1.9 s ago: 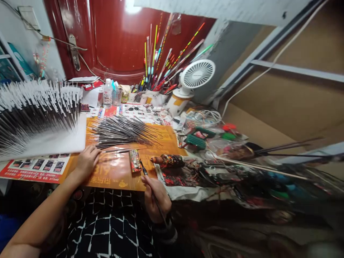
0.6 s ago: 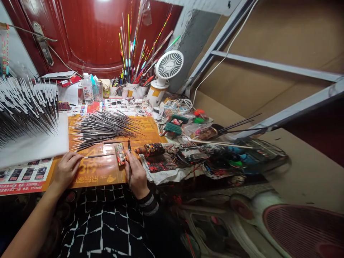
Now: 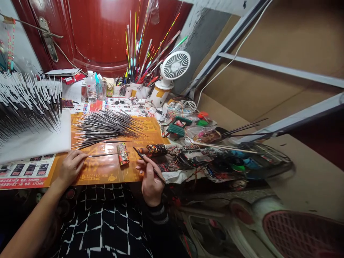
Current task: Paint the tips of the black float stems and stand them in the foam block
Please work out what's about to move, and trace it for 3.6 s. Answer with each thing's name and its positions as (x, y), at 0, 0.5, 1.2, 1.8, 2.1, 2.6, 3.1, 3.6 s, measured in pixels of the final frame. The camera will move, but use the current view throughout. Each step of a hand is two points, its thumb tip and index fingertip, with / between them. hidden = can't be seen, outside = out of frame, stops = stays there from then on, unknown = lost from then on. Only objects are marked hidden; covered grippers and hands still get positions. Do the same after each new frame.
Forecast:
thin dark paintbrush: (149, 166) (150, 167) (101, 191) (101, 192) (104, 193) (125, 188) (124, 185) (124, 184)
right hand: (149, 165)/(144, 158) (154, 168)/(147, 162) (99, 186)/(93, 178) (98, 185)/(93, 178) (102, 187)/(95, 181) (121, 179)/(120, 174) (120, 178)/(118, 171) (120, 177)/(120, 170)

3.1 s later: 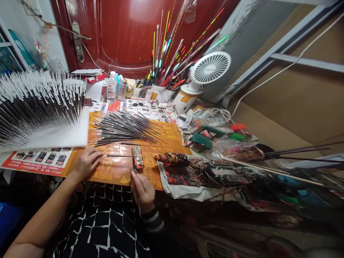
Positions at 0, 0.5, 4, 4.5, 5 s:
thin dark paintbrush: (137, 188) (137, 187) outside outside outside
right hand: (133, 180)/(133, 173) (133, 179)/(135, 172) (335, 202)/(305, 197) (342, 225)/(322, 215) (317, 227)/(307, 218)

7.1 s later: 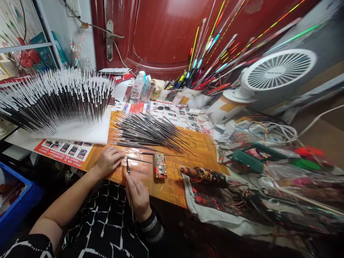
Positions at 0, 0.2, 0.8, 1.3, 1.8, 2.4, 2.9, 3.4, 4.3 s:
thin dark paintbrush: (130, 192) (130, 192) (165, 206) (159, 197) (159, 196) (164, 206) (164, 199) (164, 192) (181, 214)
black float stem: (136, 160) (136, 160) (135, 158) (136, 157) (136, 157) (134, 155) (73, 106) hidden hidden
left hand: (124, 158)/(126, 157) (124, 157)/(125, 157) (123, 156)/(125, 156) (123, 155)/(125, 155) (123, 155)/(125, 155) (119, 151)/(122, 152) (64, 94)/(67, 97) (73, 104)/(79, 104) (117, 146)/(118, 146)
right hand: (128, 183)/(127, 174) (127, 183)/(126, 174) (158, 191)/(160, 185) (154, 187)/(156, 180) (154, 187)/(158, 179) (157, 193)/(158, 187) unknown

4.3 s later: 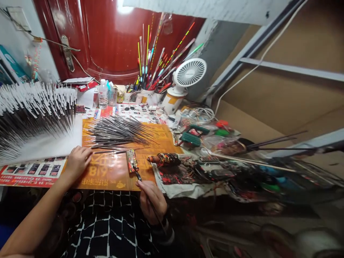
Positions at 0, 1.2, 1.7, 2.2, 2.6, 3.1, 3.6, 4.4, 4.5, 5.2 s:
thin dark paintbrush: (150, 201) (142, 169) (144, 171) (109, 196) stops
black float stem: (104, 152) (109, 158) (109, 160) (110, 163) stops
left hand: (92, 155)/(93, 154) (96, 160)/(98, 158) (97, 161)/(100, 160) (100, 165)/(101, 164) stops
right hand: (142, 189)/(138, 183) (138, 169)/(144, 156) (141, 172)/(146, 159) (106, 190)/(102, 183) stops

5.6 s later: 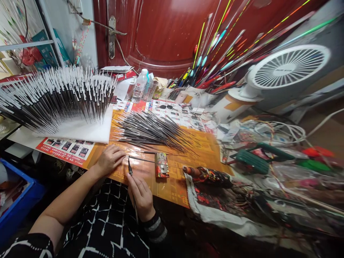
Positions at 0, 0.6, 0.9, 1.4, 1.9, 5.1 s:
thin dark paintbrush: (133, 191) (161, 198) (160, 196) (161, 196) (162, 198) outside
right hand: (131, 184)/(129, 175) (157, 188)/(159, 181) (155, 186)/(158, 178) (156, 186)/(160, 178) (158, 186)/(161, 179) outside

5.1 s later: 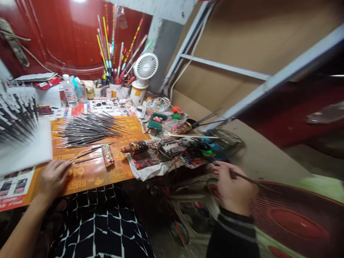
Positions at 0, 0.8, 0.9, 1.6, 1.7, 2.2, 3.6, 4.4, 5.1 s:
thin dark paintbrush: (240, 176) (133, 195) (130, 196) (87, 200) (87, 201) (86, 200) (111, 189) (111, 187) (108, 181)
black float stem: (85, 161) (83, 162) (83, 163) (85, 166) (85, 166) (85, 166) (85, 164) (85, 164) outside
left hand: (70, 167)/(72, 164) (68, 168)/(71, 165) (68, 168)/(71, 165) (72, 170)/(75, 168) (72, 170)/(75, 168) (73, 170)/(75, 168) (71, 168)/(73, 166) (71, 169)/(73, 166) outside
right hand: (220, 163)/(215, 163) (126, 185)/(122, 180) (123, 186)/(118, 181) (86, 193)/(78, 187) (86, 193)/(77, 187) (85, 192)/(77, 187) (108, 181)/(104, 176) (108, 181)/(105, 174) (109, 188)/(105, 185)

